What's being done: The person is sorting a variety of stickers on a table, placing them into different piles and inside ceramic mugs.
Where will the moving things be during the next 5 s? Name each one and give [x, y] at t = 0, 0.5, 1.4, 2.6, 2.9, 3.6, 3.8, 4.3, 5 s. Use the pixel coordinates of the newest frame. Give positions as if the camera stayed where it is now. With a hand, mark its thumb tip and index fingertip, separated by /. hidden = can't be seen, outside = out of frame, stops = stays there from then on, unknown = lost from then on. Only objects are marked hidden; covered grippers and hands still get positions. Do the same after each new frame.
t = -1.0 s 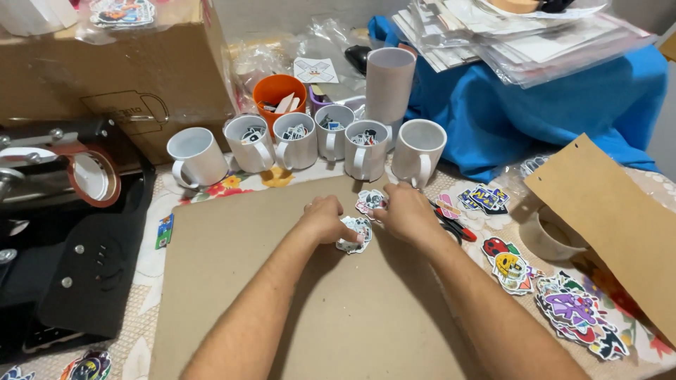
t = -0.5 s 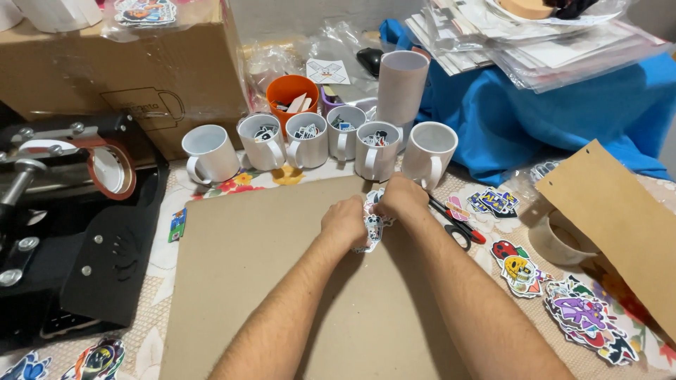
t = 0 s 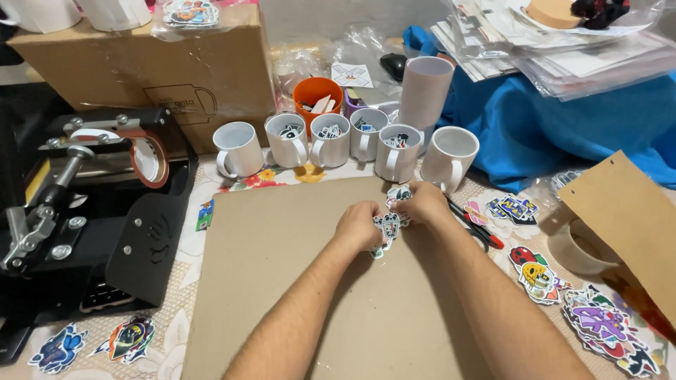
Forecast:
stack of grey-green and white stickers: [384, 231] [352, 246] [378, 242] [366, 233] [369, 237] [371, 237] [371, 237] [326, 307] outside
stack of white stickers with pink lettering: [398, 198] [441, 252] [417, 224] [430, 210] [443, 207] [473, 268] stops
left hand: [379, 237]/[380, 224] [361, 247]/[354, 231] [372, 243]/[378, 210] [369, 243]/[363, 223] [370, 245]/[366, 225] [372, 247]/[369, 228] [373, 245]/[369, 226] [328, 314]/[319, 296] outside/[88, 368]
right hand: [395, 205]/[411, 189] [433, 253]/[430, 242] [424, 223]/[423, 207] [441, 209]/[442, 193] [452, 204]/[454, 190] [483, 264]/[479, 246] [487, 265]/[490, 241] [342, 319]/[338, 295] [200, 358]/[198, 351]

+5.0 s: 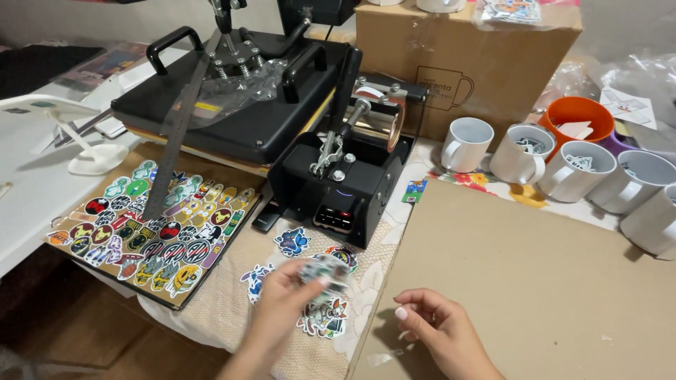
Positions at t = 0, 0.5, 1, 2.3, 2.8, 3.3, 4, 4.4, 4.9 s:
stack of grey-green and white stickers: [325, 278] [238, 245] [247, 242] [251, 247] hidden hidden hidden hidden hidden
green and blue rectangular sticker: [414, 191] [414, 191] [414, 191] hidden [566, 1] outside outside stops
left hand: [329, 284]/[331, 269] [236, 250]/[233, 229] [250, 252]/[239, 222] [431, 180]/[441, 173] [539, 20]/[551, 17] [510, 5]/outside [493, 344]/[508, 336] [474, 358]/[479, 330] [470, 348]/[482, 330]
right hand: [401, 311]/[395, 303] [413, 302]/[406, 301] [418, 307]/[412, 306] [538, 335]/[532, 334] unknown

